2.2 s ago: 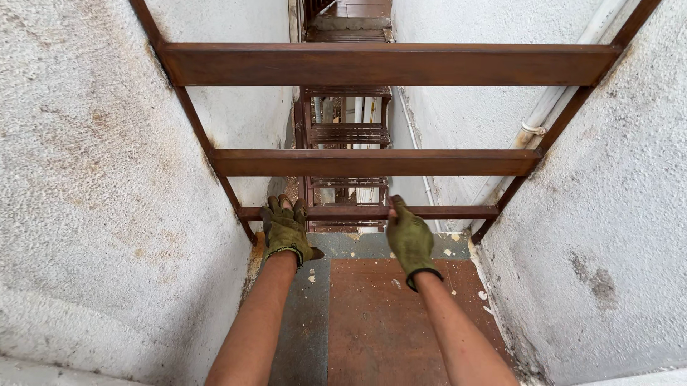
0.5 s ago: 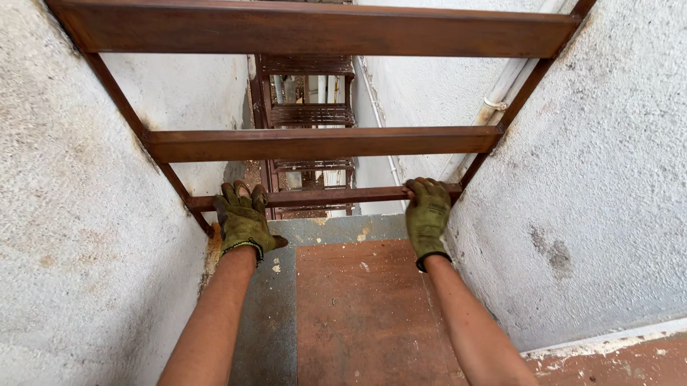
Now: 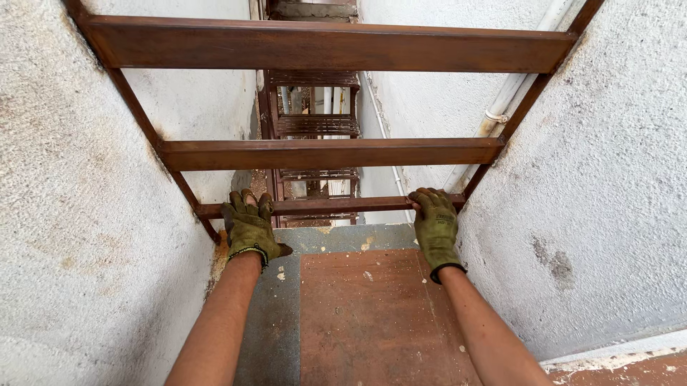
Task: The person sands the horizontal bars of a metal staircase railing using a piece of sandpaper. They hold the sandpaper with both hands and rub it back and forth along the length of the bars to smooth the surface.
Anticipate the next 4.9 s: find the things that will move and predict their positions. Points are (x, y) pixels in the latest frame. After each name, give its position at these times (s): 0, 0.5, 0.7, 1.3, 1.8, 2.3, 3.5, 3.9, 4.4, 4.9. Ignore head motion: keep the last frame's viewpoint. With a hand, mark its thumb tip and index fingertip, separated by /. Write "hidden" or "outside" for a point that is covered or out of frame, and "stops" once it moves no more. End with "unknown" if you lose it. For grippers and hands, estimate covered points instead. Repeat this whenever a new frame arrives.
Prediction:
small piece of sandpaper: (412, 200) (409, 204) (381, 204) (410, 202) (409, 205) (433, 198) hidden hidden hidden (340, 202)
right hand: (412, 197)/(409, 195) (411, 202)/(408, 199) (388, 202)/(384, 199) (422, 200)/(420, 198) (419, 202)/(419, 200) (432, 195)/(436, 198) (449, 205)/(454, 195) (440, 196)/(440, 203) (430, 216)/(416, 201) (354, 208)/(342, 200)

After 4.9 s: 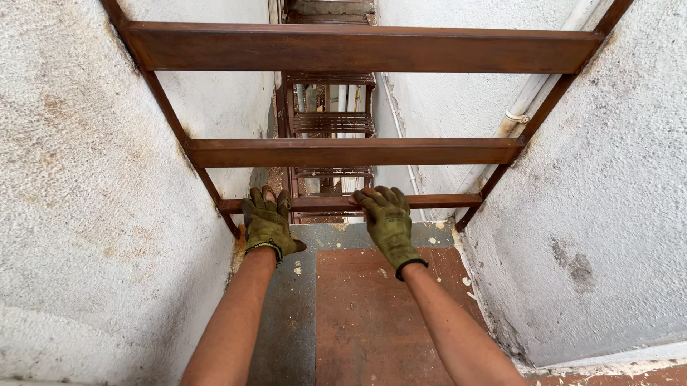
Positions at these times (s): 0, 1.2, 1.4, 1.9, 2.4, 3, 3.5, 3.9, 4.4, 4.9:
small piece of sandpaper: (355, 199) (344, 198) (381, 197) (336, 199) (440, 196) (422, 196) (361, 202) (387, 196) (338, 202) (303, 207)
left hand: (305, 248)/(281, 191) (305, 242)/(281, 192) (303, 243)/(282, 194) (304, 252)/(280, 194) (300, 259)/(283, 198) (297, 255)/(281, 195) (316, 253)/(290, 210) (326, 265)/(301, 229) (268, 172)/(237, 133) (254, 175)/(250, 136)
right hand: (369, 205)/(358, 197) (360, 204)/(351, 196) (392, 201)/(380, 197) (352, 203)/(341, 196) (449, 197)/(439, 195) (429, 197)/(417, 196) (374, 205)/(364, 199) (400, 199)/(388, 192) (346, 206)/(341, 196) (317, 212)/(309, 200)

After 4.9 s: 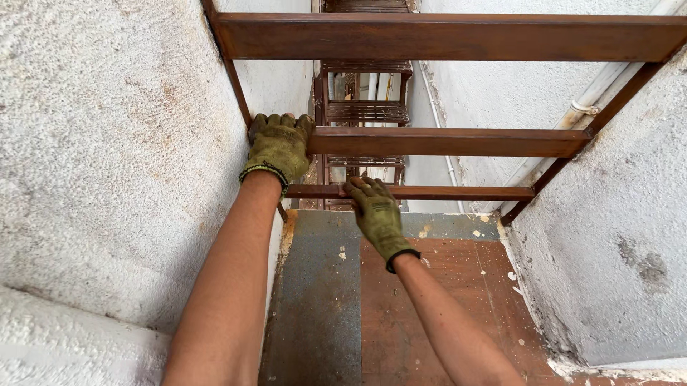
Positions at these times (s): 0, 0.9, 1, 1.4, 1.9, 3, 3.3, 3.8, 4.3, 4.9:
small piece of sandpaper: (345, 191) (389, 190) (429, 189) (394, 187) (420, 189) (369, 185) (346, 183) (319, 187) (273, 187) (310, 184)
left hand: (303, 157)/(301, 118) (295, 148)/(301, 113) (295, 145)/(302, 113) (295, 147)/(302, 118) (290, 144)/(297, 116) (297, 147)/(302, 113) (293, 146)/(302, 112) (314, 162)/(297, 119) (330, 207)/(309, 197) (421, 164)/(438, 121)
right hand: (358, 197)/(350, 185) (392, 204)/(389, 184) (431, 203)/(429, 183) (394, 197)/(393, 183) (425, 194)/(416, 185) (374, 186)/(368, 183) (347, 188)/(340, 184) (325, 193)/(316, 184) (298, 197)/(290, 175) (288, 199)/(286, 175)

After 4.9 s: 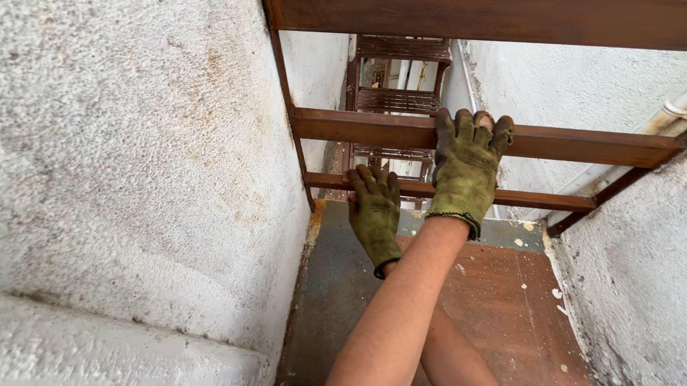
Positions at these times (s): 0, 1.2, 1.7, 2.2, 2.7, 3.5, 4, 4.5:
small piece of sandpaper: (349, 179) hidden hidden hidden hidden (489, 191) (444, 183) (540, 194)
left hand: (482, 165)/(507, 115) (508, 194)/(508, 118) (498, 195)/(507, 115) (506, 194)/(508, 116) (505, 201)/(509, 121) (508, 204)/(509, 124) (426, 285)/(399, 239) (431, 284)/(407, 247)
right hand: (326, 194)/(324, 168) (354, 200)/(356, 173) (390, 208)/(393, 181) (356, 202)/(360, 171) (446, 212)/(469, 188) (488, 200)/(493, 185) (444, 194)/(453, 176) (534, 199)/(539, 187)

